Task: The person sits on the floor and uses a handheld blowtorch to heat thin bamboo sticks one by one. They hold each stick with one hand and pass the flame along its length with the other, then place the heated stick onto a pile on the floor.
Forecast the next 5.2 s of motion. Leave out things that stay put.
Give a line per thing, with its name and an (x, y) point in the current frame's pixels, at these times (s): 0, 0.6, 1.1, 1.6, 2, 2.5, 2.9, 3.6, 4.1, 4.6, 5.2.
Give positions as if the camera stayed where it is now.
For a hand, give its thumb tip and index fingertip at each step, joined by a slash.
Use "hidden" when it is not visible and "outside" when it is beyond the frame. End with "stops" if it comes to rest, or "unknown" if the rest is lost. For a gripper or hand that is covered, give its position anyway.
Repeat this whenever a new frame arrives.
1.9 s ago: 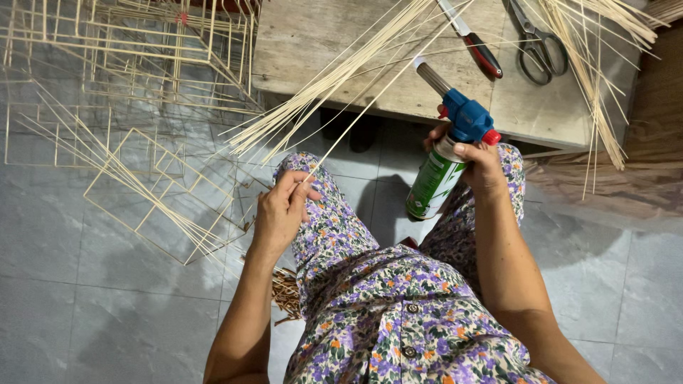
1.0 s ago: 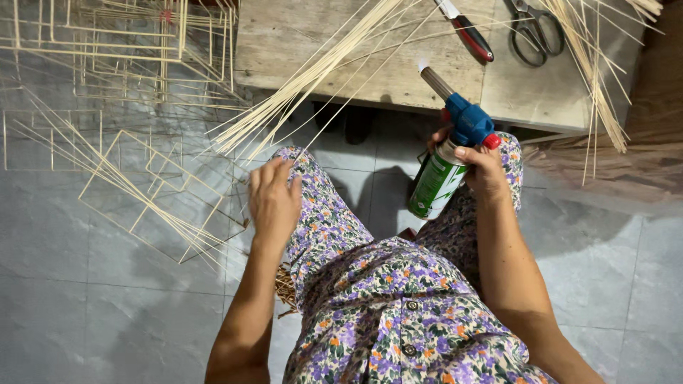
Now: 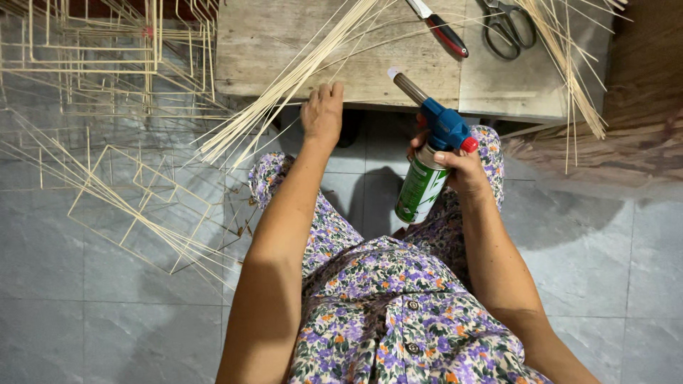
blue blowtorch with green gas canister: (434, 154) (448, 154) (486, 159) (439, 171) (463, 157) (493, 140) (512, 125) (547, 89) (551, 84) (520, 129) (491, 139)
thin bamboo stick: (361, 54) (369, 53) hidden hidden (413, 39) (473, 33) (480, 37) (481, 47) (479, 47) (427, 39) outside
left hand: (332, 100)/(335, 92) (361, 108)/(359, 103) (362, 102)/(360, 99) (319, 144)/(318, 138) (314, 164)/(314, 158) (311, 178)/(310, 170) (305, 185)/(306, 177) (303, 192)/(303, 183) (304, 191)/(304, 183) (296, 189)/(297, 180) (87, 217)/(85, 209)
right hand: (436, 159)/(422, 117) (453, 158)/(440, 114) (496, 176)/(477, 116) (450, 194)/(420, 139) (472, 177)/(448, 118) (504, 160)/(484, 94) (522, 141)/(505, 72) (560, 107)/(547, 40) (560, 97)/(552, 28) (537, 144)/(515, 81) (507, 154)/(483, 105)

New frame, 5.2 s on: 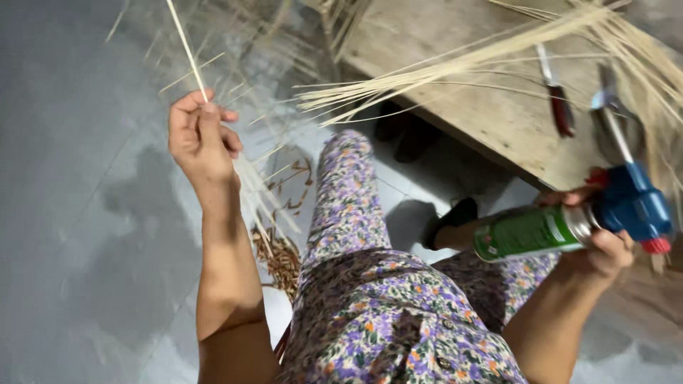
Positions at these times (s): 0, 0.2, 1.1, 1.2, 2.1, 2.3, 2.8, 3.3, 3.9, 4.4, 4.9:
blue blowtorch with green gas canister: (585, 217) (577, 212) (562, 216) (562, 221) (557, 221) (560, 224) (568, 228) (549, 219) (510, 190) (529, 177) (486, 220)
thin bamboo stick: (188, 51) (166, 88) hidden hidden hidden hidden hidden hidden hidden hidden hidden
thin bamboo stick: hidden hidden hidden hidden (470, 72) (481, 83) (488, 81) (506, 104) (556, 130) (506, 105) (494, 87)
left hand: (208, 108)/(209, 100) (194, 140)/(194, 143) (315, 111)/(315, 105) (357, 111)/(357, 104) (402, 113)/(413, 111) (410, 122)/(422, 120) (401, 132)/(414, 131) (410, 165)/(419, 158) (438, 182)/(450, 171) (402, 156)/(408, 151) (413, 139)/(418, 133)
right hand: (597, 236)/(592, 183) (586, 230)/(580, 180) (569, 234)/(566, 183) (569, 238)/(566, 186) (566, 240)/(560, 186) (569, 241)/(562, 186) (577, 247)/(574, 192) (558, 236)/(550, 187) (519, 206)/(512, 145) (535, 196)/(534, 129) (492, 244)/(475, 188)

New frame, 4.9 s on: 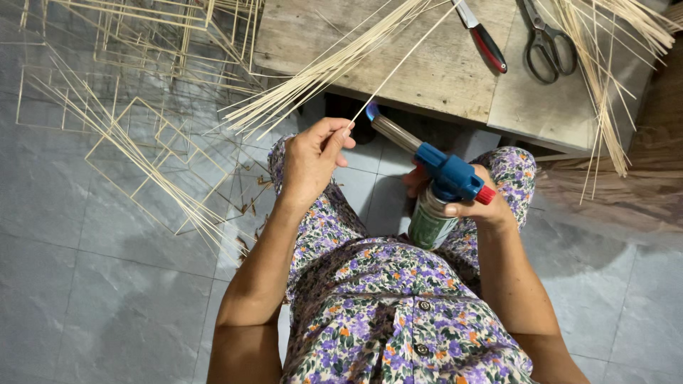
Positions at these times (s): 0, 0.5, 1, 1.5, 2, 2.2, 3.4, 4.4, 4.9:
blue blowtorch with green gas canister: (438, 191) (441, 186) (459, 172) (467, 163) (471, 158) (472, 157) (470, 177) (484, 170) (501, 158)
thin bamboo stick: (406, 58) (405, 61) (403, 66) (402, 77) (397, 88) (378, 85) (405, 67) (418, 75) (426, 81)
left hand: (345, 131)/(350, 123) (343, 135)/(347, 126) (330, 153)/(335, 142) (322, 167)/(326, 155) (310, 185)/(315, 174) (291, 183)/(294, 175) (354, 134)/(355, 130) (339, 163)/(343, 152) (335, 176)/(339, 163)
right hand: (448, 213)/(421, 161) (450, 208)/(425, 158) (470, 191)/(446, 134) (479, 183)/(458, 124) (482, 172)/(463, 120) (482, 171)/(464, 118) (477, 192)/(458, 138) (493, 189)/(471, 130) (513, 175)/(502, 113)

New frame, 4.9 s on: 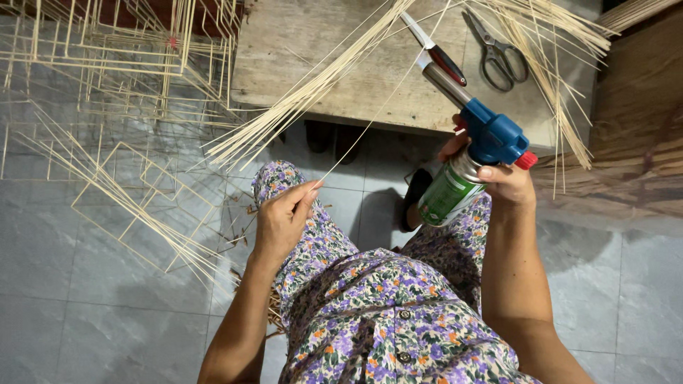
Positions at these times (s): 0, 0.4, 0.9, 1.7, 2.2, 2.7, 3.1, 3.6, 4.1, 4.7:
blue blowtorch with green gas canister: (468, 160) (484, 147) (502, 132) (528, 98) (534, 89) (492, 137) (453, 156) (450, 158) (454, 170) (460, 173)
thin bamboo stick: (391, 95) (395, 98) (405, 101) (423, 104) (416, 108) (124, 159) (125, 200) hidden hidden hidden
left hand: (315, 193)/(318, 180) (311, 201)/(316, 189) (311, 208)/(315, 195) (307, 219)/(312, 204) (304, 223)/(309, 208) (178, 210)/(180, 194) (169, 236)/(163, 227) (195, 228)/(177, 225) (285, 141)/(281, 132) (294, 109)/(293, 103)
right hand: (481, 174)/(464, 118) (494, 162)/(477, 103) (513, 147)/(497, 92) (538, 110)/(527, 59) (542, 99)/(533, 45) (505, 150)/(484, 105) (461, 164)/(445, 120) (460, 173)/(440, 128) (464, 183)/(444, 136) (471, 188)/(449, 137)

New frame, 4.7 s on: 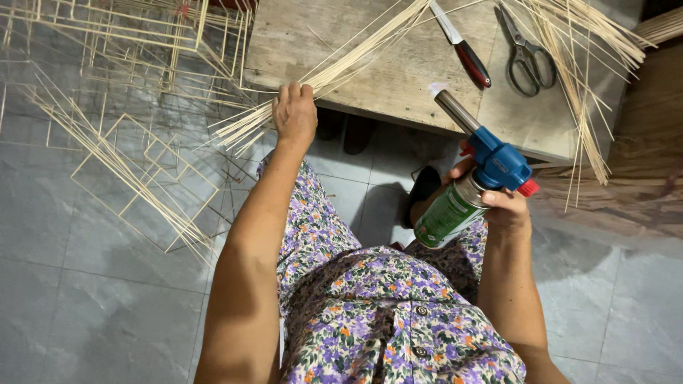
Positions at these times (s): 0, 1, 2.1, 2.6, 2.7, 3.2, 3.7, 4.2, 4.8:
blue blowtorch with green gas canister: (475, 181) (472, 182) (479, 183) (476, 179) (474, 180) (479, 180) (480, 179) (449, 170) (461, 167)
thin bamboo stick: hidden (379, 86) (402, 77) (366, 83) (383, 90) (424, 82) (439, 99) (424, 140) (429, 94)
left hand: (308, 99)/(307, 92) (334, 110)/(332, 101) (380, 104)/(382, 109) (354, 98)/(363, 103) (367, 112)/(374, 118) (387, 142)/(395, 147) (386, 159)/(393, 161) (395, 159)/(402, 159) (354, 141)/(355, 139)
right hand: (486, 198)/(467, 144) (484, 197)/(464, 143) (489, 197)/(474, 146) (487, 193)/(468, 141) (484, 195)/(467, 141) (490, 194)/(471, 140) (493, 192)/(478, 139) (457, 188)/(439, 129) (474, 185)/(452, 123)

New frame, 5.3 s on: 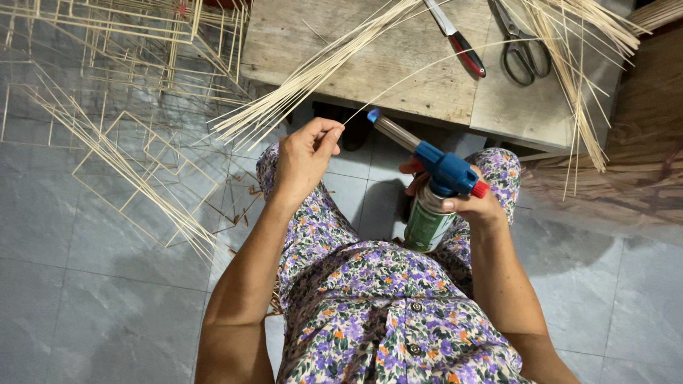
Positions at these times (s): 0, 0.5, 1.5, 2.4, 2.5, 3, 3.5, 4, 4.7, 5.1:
blue blowtorch with green gas canister: (437, 191) (458, 174) (488, 162) (434, 146) (430, 150) (422, 168) (449, 187) (482, 167) (526, 145) (487, 164)
thin bamboo stick: (432, 64) (422, 74) (423, 91) (401, 122) (398, 125) (384, 122) (403, 69) (411, 80) (419, 79) (407, 80)
left hand: (338, 131)/(340, 126) (329, 143)/(330, 136) (303, 174)/(310, 166) (303, 204)/(305, 197) (311, 191)/(311, 173) (368, 147)/(376, 144) (338, 146)/(344, 142) (336, 156)/(342, 150) (332, 162)/(337, 156) (331, 159)/(338, 153)
right hand: (447, 210)/(418, 160) (468, 187)/(447, 133) (502, 175)/(485, 128) (444, 161)/(424, 101) (437, 166)/(420, 105) (428, 189)/(406, 130) (460, 207)/(436, 149) (495, 184)/(476, 120) (536, 162)/(531, 97) (495, 181)/(481, 117)

